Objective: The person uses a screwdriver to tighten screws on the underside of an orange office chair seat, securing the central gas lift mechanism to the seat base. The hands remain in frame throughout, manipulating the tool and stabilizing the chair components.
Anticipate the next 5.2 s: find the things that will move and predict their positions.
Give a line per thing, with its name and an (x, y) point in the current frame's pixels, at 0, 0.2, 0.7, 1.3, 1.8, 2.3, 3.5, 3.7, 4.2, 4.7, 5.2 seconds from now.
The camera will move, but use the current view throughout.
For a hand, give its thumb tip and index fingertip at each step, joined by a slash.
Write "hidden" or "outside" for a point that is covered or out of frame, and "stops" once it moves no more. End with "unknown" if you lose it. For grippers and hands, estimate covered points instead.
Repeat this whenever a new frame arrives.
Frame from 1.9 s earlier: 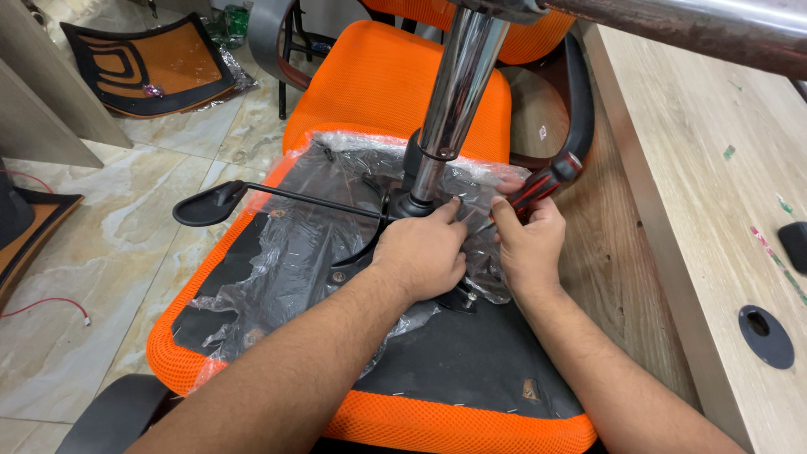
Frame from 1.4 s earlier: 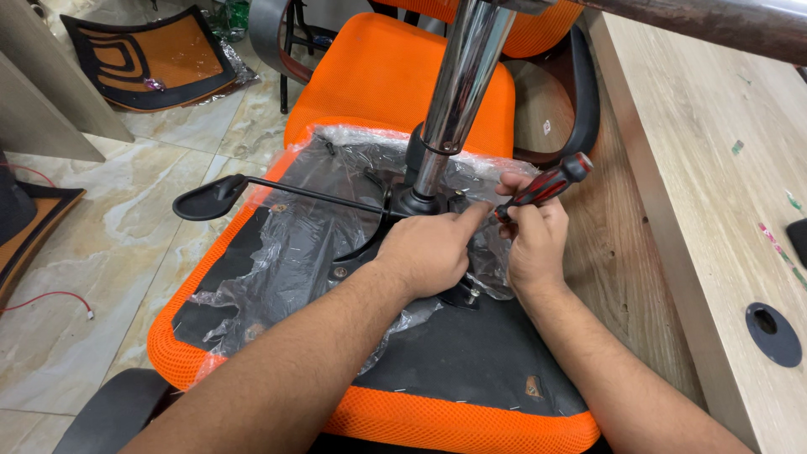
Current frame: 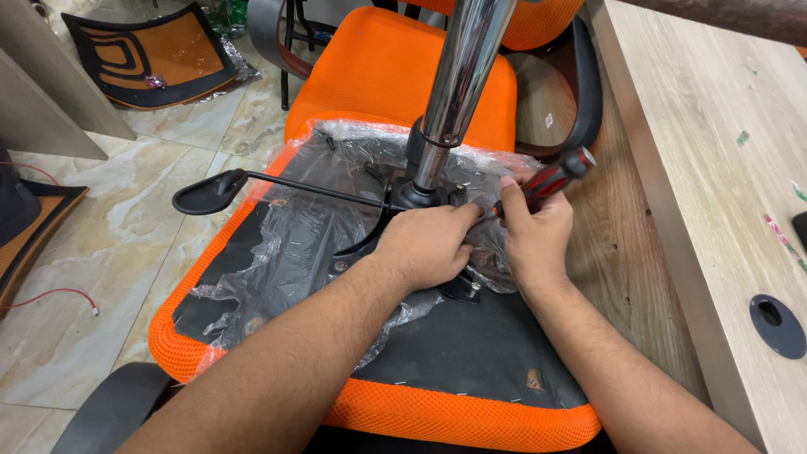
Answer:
red and black screwdriver: (530, 193) (530, 196) (530, 193) (528, 195) (532, 198) (529, 200) (543, 211) (539, 213) (530, 207) (520, 206) (517, 207)
left hand: (466, 250)/(473, 218) (467, 252)/(471, 223) (466, 252)/(471, 220) (465, 250)/(475, 214) (466, 249)/(475, 214) (454, 257)/(476, 217) (461, 251)/(471, 238) (459, 256)/(476, 242) (455, 254)/(469, 238) (453, 247)/(454, 235) (455, 247)/(447, 244)
right hand: (506, 182)/(509, 186) (502, 179)/(504, 187) (504, 180)/(500, 190) (507, 181)/(506, 185) (510, 181)/(510, 189) (505, 184)/(507, 198) (553, 188)/(535, 189) (535, 196)/(521, 195) (510, 192)/(506, 193) (486, 194)/(491, 200) (482, 194)/(487, 203)

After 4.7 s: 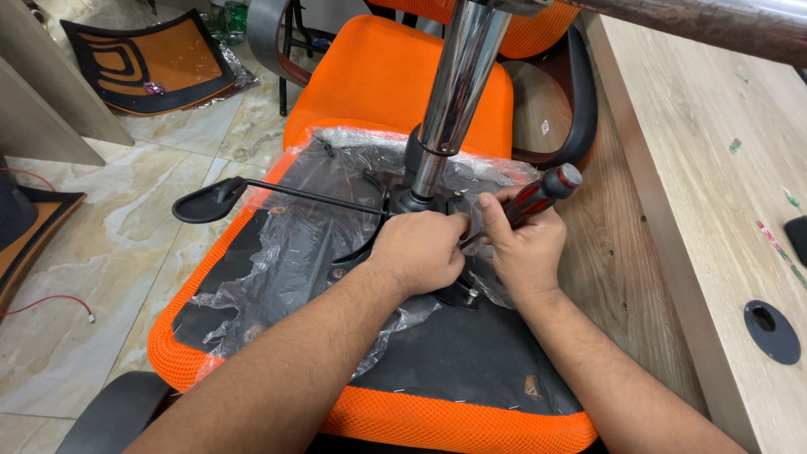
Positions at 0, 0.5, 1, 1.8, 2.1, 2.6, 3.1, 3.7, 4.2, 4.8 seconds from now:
red and black screwdriver: (517, 212) (514, 213) (517, 217) (544, 210) (551, 210) (559, 213) (564, 215) (570, 215) (553, 216) (527, 229)
left hand: (451, 253)/(452, 241) (453, 253)/(445, 249) (457, 254)/(447, 249) (469, 249)/(463, 247) (469, 272)/(454, 257) (467, 253)/(462, 249) (469, 253)/(451, 240) (460, 238)/(447, 242) (462, 232)/(449, 236) (462, 229)/(448, 232)
right hand: (483, 200)/(488, 206) (480, 201)/(485, 209) (486, 200)/(496, 208) (547, 180)/(537, 189) (561, 183)/(544, 190) (579, 186)/(558, 189) (594, 188)/(563, 189) (611, 189)/(569, 191) (551, 195)/(543, 191) (508, 218)/(501, 220)

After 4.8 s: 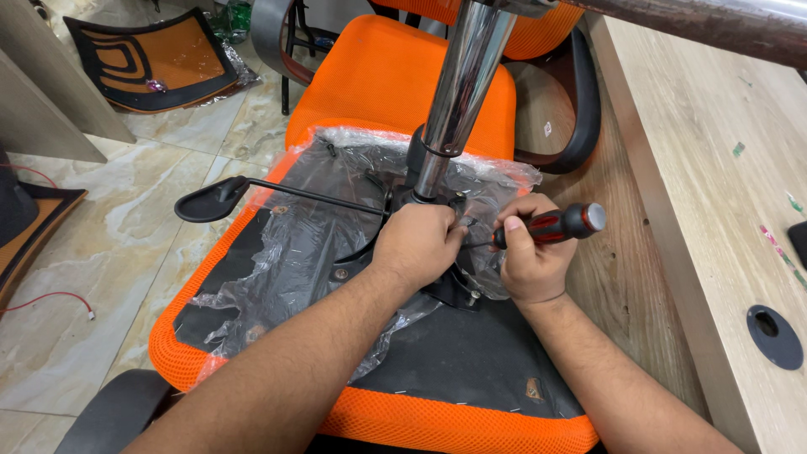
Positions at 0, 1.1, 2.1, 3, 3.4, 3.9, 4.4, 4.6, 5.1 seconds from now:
red and black screwdriver: (530, 231) (538, 231) (505, 257) (483, 272) (478, 273) (488, 273) (483, 252) (489, 252) (523, 255)
right hand: (511, 220)/(503, 222) (524, 224)/(508, 221) (472, 249)/(481, 242) (457, 252)/(453, 248) (454, 253)/(452, 250) (462, 250)/(467, 247) (456, 240)/(462, 238) (461, 237)/(469, 239) (490, 235)/(499, 241)

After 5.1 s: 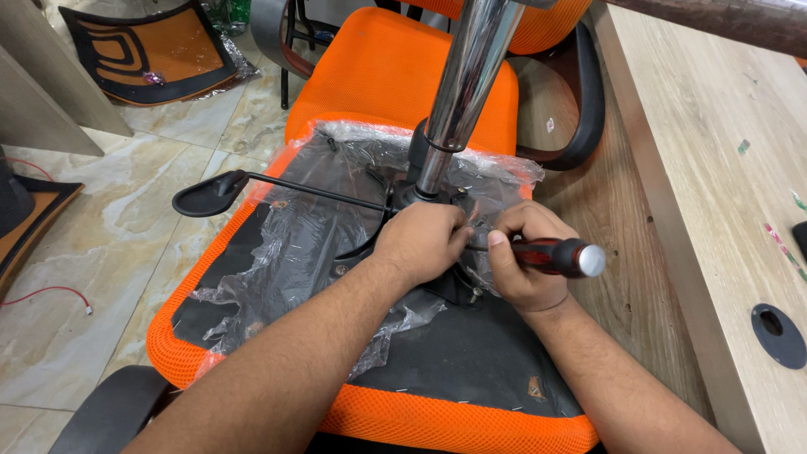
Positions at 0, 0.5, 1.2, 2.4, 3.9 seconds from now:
red and black screwdriver: (527, 252) (573, 216) (531, 198) stops
left hand: (470, 233)/(458, 234) (461, 231)/(474, 216) (468, 261)/(465, 230) (488, 274)/(454, 251) (469, 257)/(456, 235)
right hand: (494, 232)/(503, 238) (587, 184)/(573, 203) (542, 190)/(518, 190) (541, 180)/(527, 191) (531, 187)/(531, 188)

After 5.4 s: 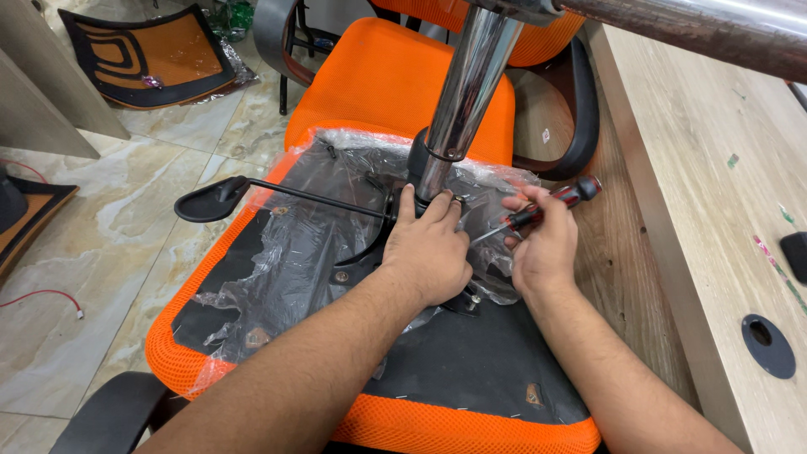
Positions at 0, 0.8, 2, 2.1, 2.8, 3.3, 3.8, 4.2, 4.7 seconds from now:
right hand: (544, 194)/(531, 191) (533, 197)/(528, 198) (517, 200)/(520, 206) (513, 202)/(517, 211) (520, 201)/(516, 208) (516, 201)/(513, 216) (511, 201)/(514, 213) (520, 201)/(522, 191) (511, 201)/(516, 202)

